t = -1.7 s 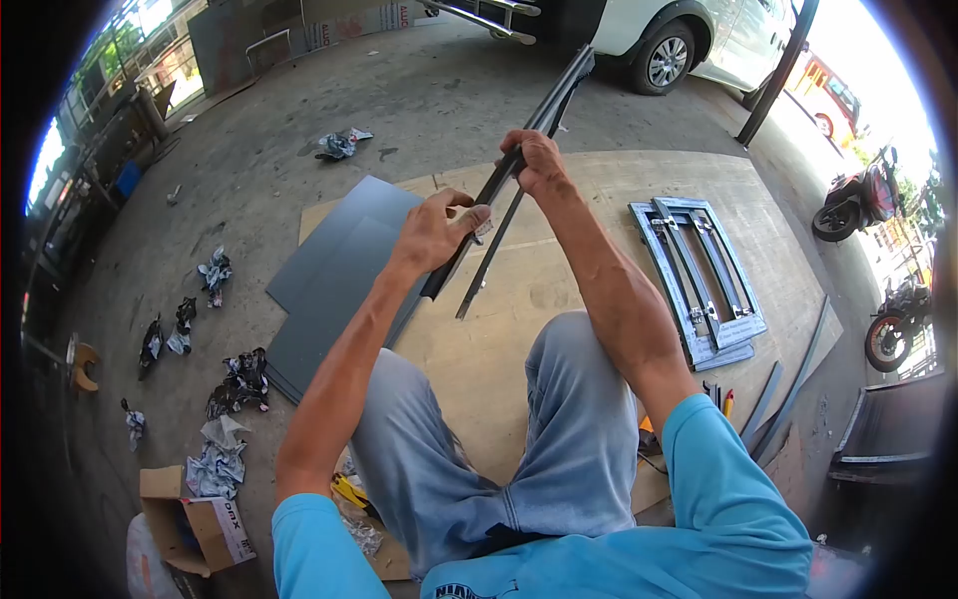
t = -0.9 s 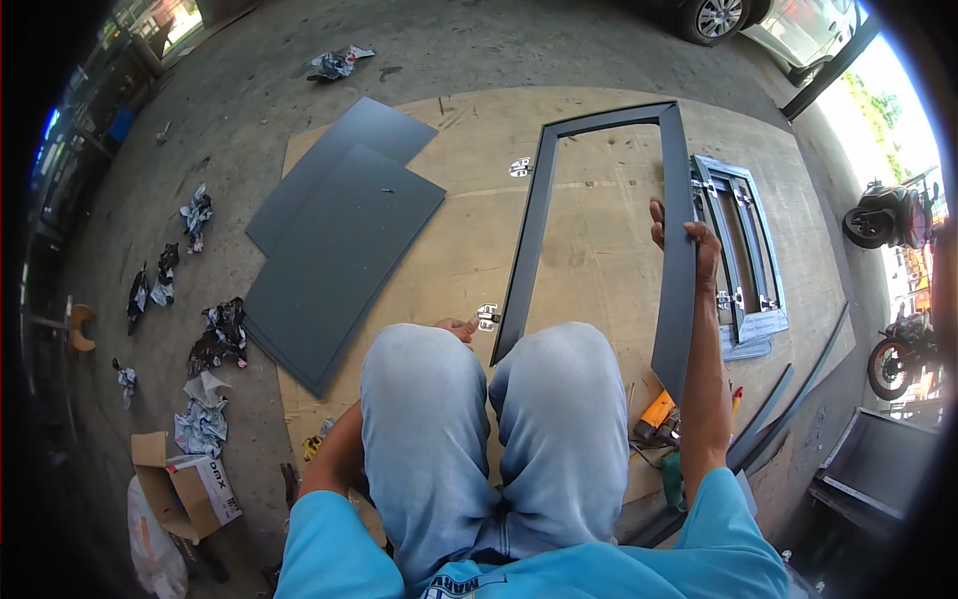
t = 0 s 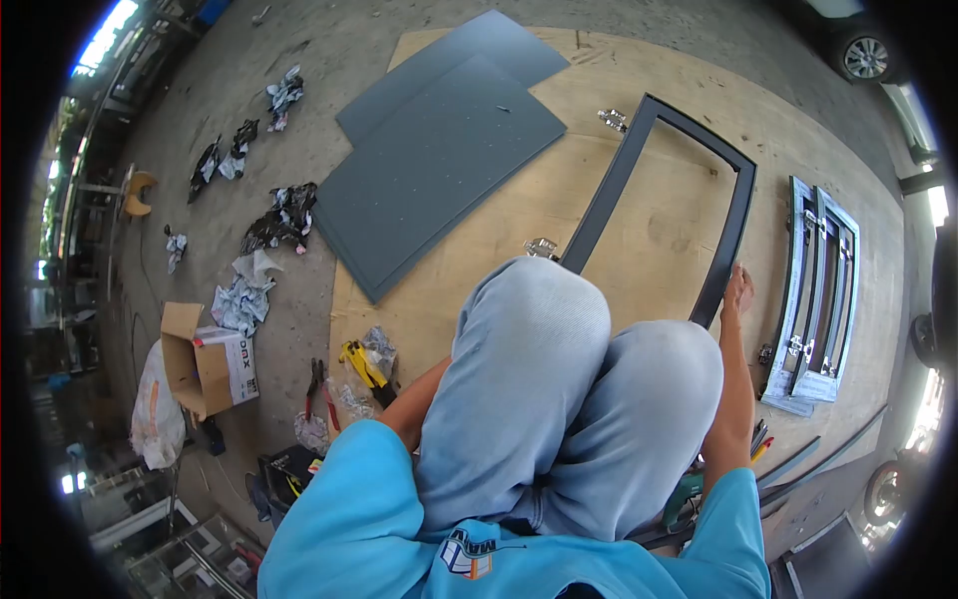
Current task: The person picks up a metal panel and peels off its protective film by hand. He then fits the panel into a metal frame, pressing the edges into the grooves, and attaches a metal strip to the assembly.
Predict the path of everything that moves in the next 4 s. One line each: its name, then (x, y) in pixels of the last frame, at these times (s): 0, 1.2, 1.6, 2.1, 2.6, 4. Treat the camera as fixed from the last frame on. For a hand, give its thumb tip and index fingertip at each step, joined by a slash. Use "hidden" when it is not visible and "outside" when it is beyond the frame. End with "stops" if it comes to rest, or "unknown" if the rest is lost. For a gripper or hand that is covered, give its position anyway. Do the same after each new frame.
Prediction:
small metal rivet: (503, 108) hidden (481, 225) (420, 276) (361, 329) hidden
left hand: (489, 262)/(516, 269) (505, 121)/(511, 112) (458, 230)/(456, 224) (356, 345)/(341, 343) (384, 363)/(378, 342) (370, 250)/(351, 258)
right hand: (734, 264)/(736, 268) (514, 335)/(526, 329) (445, 398)/(453, 389) (456, 411)/(463, 400) (522, 359)/(527, 348) (547, 118)/(568, 107)

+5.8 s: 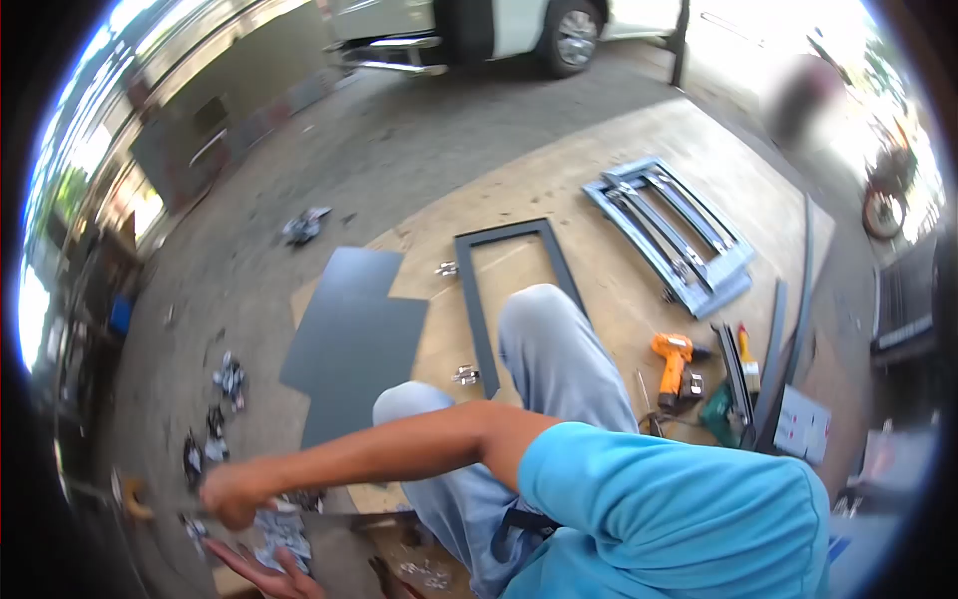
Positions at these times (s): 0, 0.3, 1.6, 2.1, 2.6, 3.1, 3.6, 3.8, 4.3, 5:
grey metal panel with printed protective film: (307, 527) (298, 551) (407, 302) (457, 317) (437, 329) (433, 334) (439, 332) stops
left hand: (285, 550)/(238, 538) (312, 536)/(292, 565) (170, 359)/(184, 333) (318, 254)/(323, 229) (318, 266)/(311, 238) (318, 275)/(309, 245) stops
right hand: (245, 516)/(243, 511) (322, 549)/(266, 514) (616, 367)/(601, 339) (534, 142)/(524, 118) (259, 207)/(276, 197) (277, 206)/(269, 202) (278, 204)/(277, 204) stops

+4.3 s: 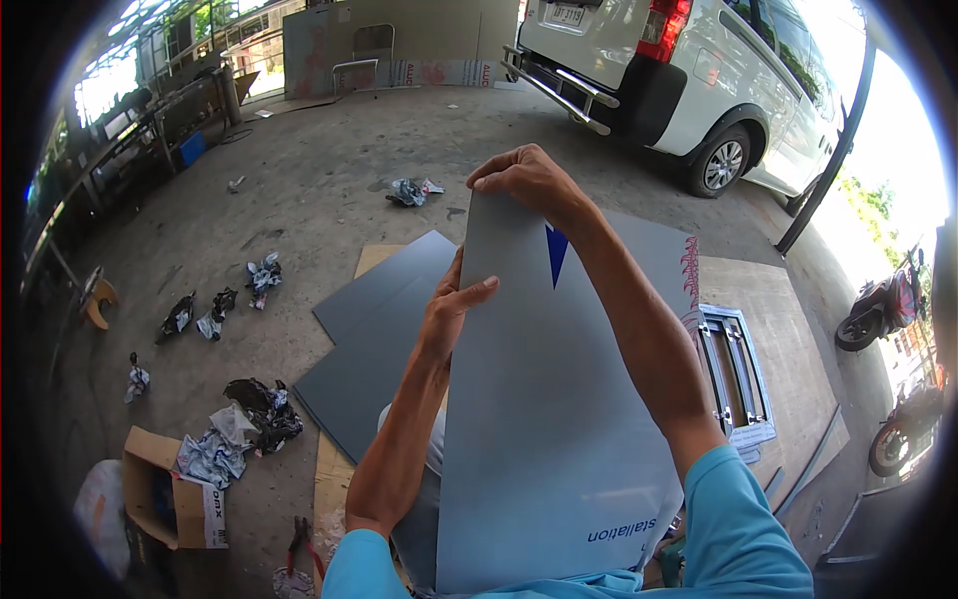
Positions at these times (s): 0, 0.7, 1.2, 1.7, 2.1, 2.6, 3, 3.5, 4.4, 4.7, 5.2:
grey metal panel with printed protective film: (564, 392) (562, 395) (539, 445) (552, 438) (532, 441) (557, 399) (550, 398) (548, 394) (555, 394) stops
left hand: (496, 279)/(488, 237) (499, 282)/(486, 237) (476, 299)/(467, 237) (487, 292)/(478, 232) (488, 292)/(469, 246) (497, 283)/(485, 242) (490, 282)/(478, 240) stops
right hand: (481, 186)/(473, 181) (485, 185)/(475, 184) (493, 171)/(490, 162) (498, 168)/(502, 165) (477, 185)/(468, 175) (486, 191)/(481, 181) (474, 195)/(468, 187) (471, 190)/(466, 186) (478, 191)/(470, 186) (478, 193)/(468, 182) (485, 190)/(476, 175)

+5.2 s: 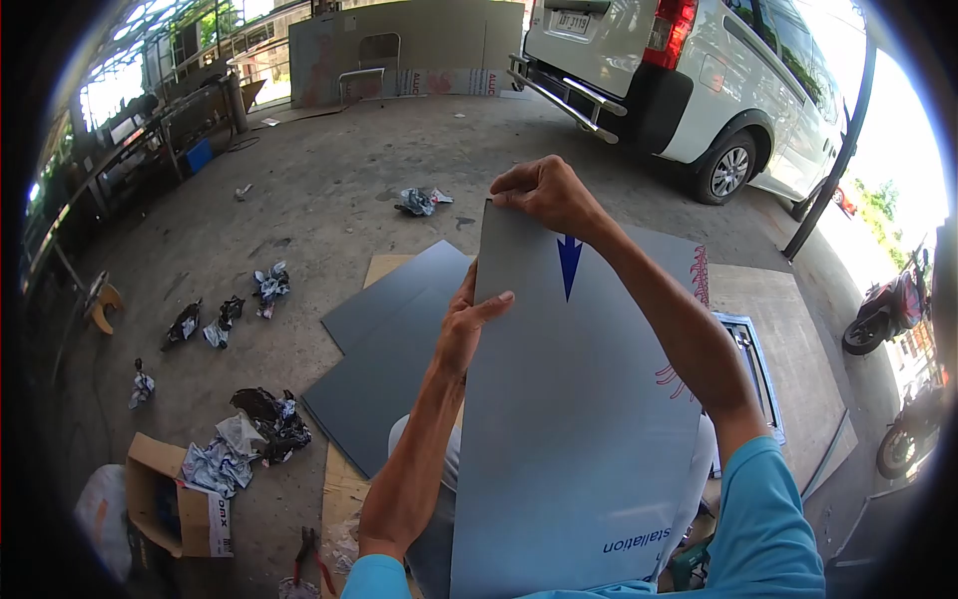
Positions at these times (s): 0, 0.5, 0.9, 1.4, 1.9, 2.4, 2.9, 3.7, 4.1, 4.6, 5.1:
grey metal panel with printed protective film: (581, 404) (575, 408) (571, 409) (573, 408) (573, 408) (573, 406) (575, 405) (607, 404) (618, 408) (629, 424) (624, 413)
left hand: (512, 297)/(499, 252) (511, 304)/(497, 256) (509, 304)/(499, 255) (510, 302)/(500, 254) (512, 304)/(500, 252) (513, 304)/(498, 252) (514, 302)/(496, 250) (525, 203)/(492, 185) (501, 149)/(481, 147) (549, 197)/(520, 182) (536, 181)/(514, 180)
right hand: (506, 199)/(495, 183) (500, 200)/(489, 191) (503, 206)/(496, 195) (495, 201)/(488, 199) (515, 199)/(497, 192) (507, 210)/(485, 212) (513, 200)/(508, 195) (615, 202)/(619, 218) (646, 156)/(644, 175) (644, 188)/(641, 193) (635, 200)/(635, 209)

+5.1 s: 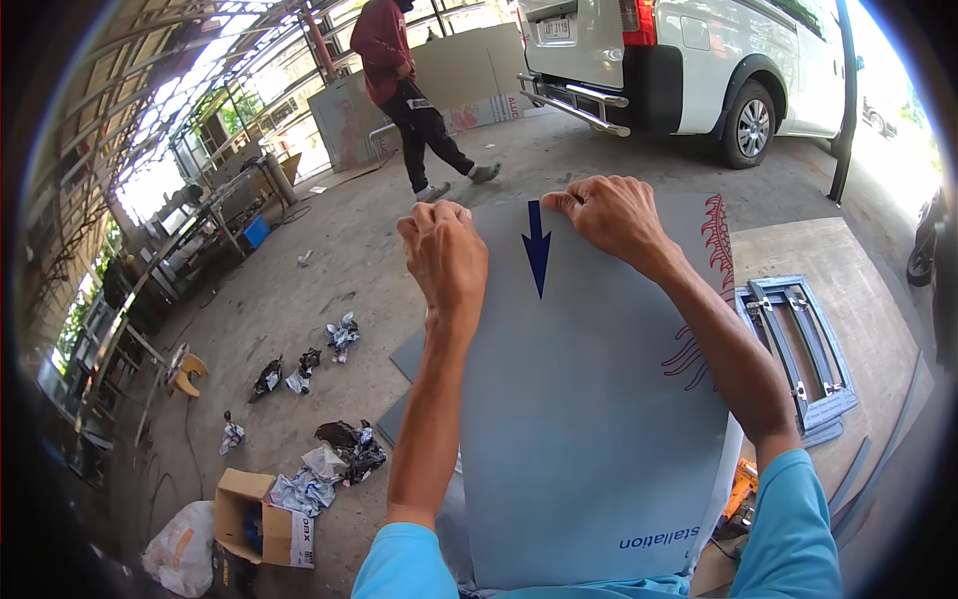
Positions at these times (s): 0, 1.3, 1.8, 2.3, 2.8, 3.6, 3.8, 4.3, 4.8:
grey metal panel with printed protective film: (590, 389) (596, 394) (594, 392) (596, 393) (555, 427) (594, 399) (606, 394) (603, 399) (597, 400)
left hand: (466, 213)/(452, 216) (488, 223)/(483, 225) (507, 227)/(493, 226) (524, 221)/(512, 209) (529, 236)/(520, 232) (541, 228)/(541, 220) (549, 220)/(549, 218) (556, 239)/(559, 226) (554, 239)/(553, 231)
right hand: (550, 201)/(566, 205) (566, 204)/(572, 210) (565, 205)/(573, 211) (566, 198)/(581, 210) (567, 198)/(586, 195) (566, 223)/(558, 184) (581, 218)/(565, 190) (571, 251)/(569, 235) (601, 233)/(595, 219)

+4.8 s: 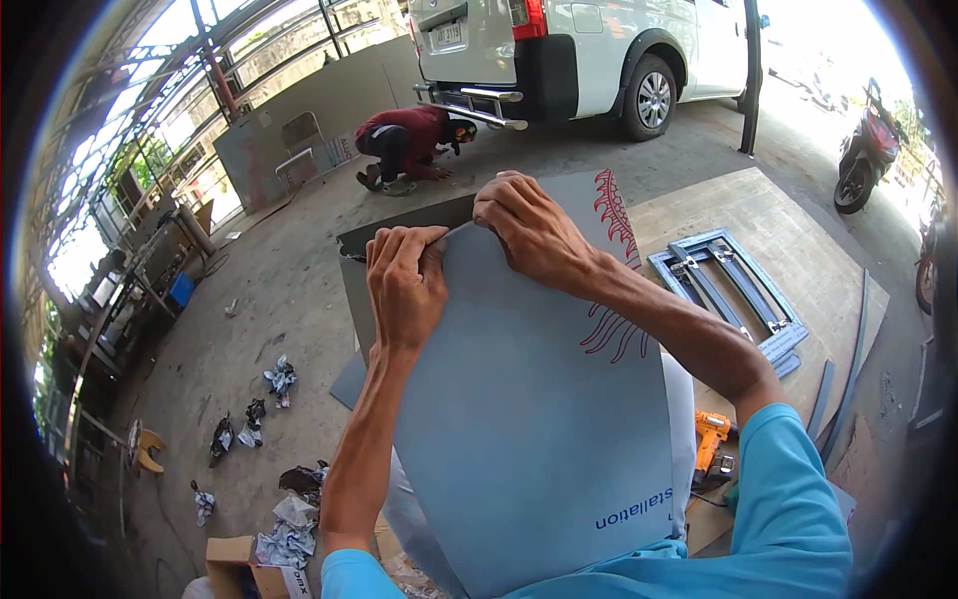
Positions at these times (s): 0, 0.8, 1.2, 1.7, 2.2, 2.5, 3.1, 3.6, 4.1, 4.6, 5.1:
grey metal panel with printed protective film: (521, 392) (523, 388) (518, 390) (514, 391) (492, 402) (489, 406) (506, 397) (509, 387) (515, 392) (486, 405) (495, 388)
left hand: (443, 242)/(440, 234) (446, 244)/(441, 239) (443, 249)/(439, 242) (440, 249)/(442, 242) (440, 251)/(439, 248) (489, 235)/(462, 196) (535, 228)/(533, 195) (517, 225)/(522, 212) (528, 227)/(528, 213) (514, 236)/(509, 229) (472, 203)/(475, 195)
right hand: (490, 226)/(481, 214) (510, 225)/(518, 218) (518, 232)/(517, 195) (557, 194)/(551, 191) (563, 192)/(566, 191) (544, 191)/(550, 188) (571, 197)/(553, 180) (560, 228)/(553, 203) (586, 206)/(581, 196) (596, 228)/(600, 194) (675, 384)/(666, 380)

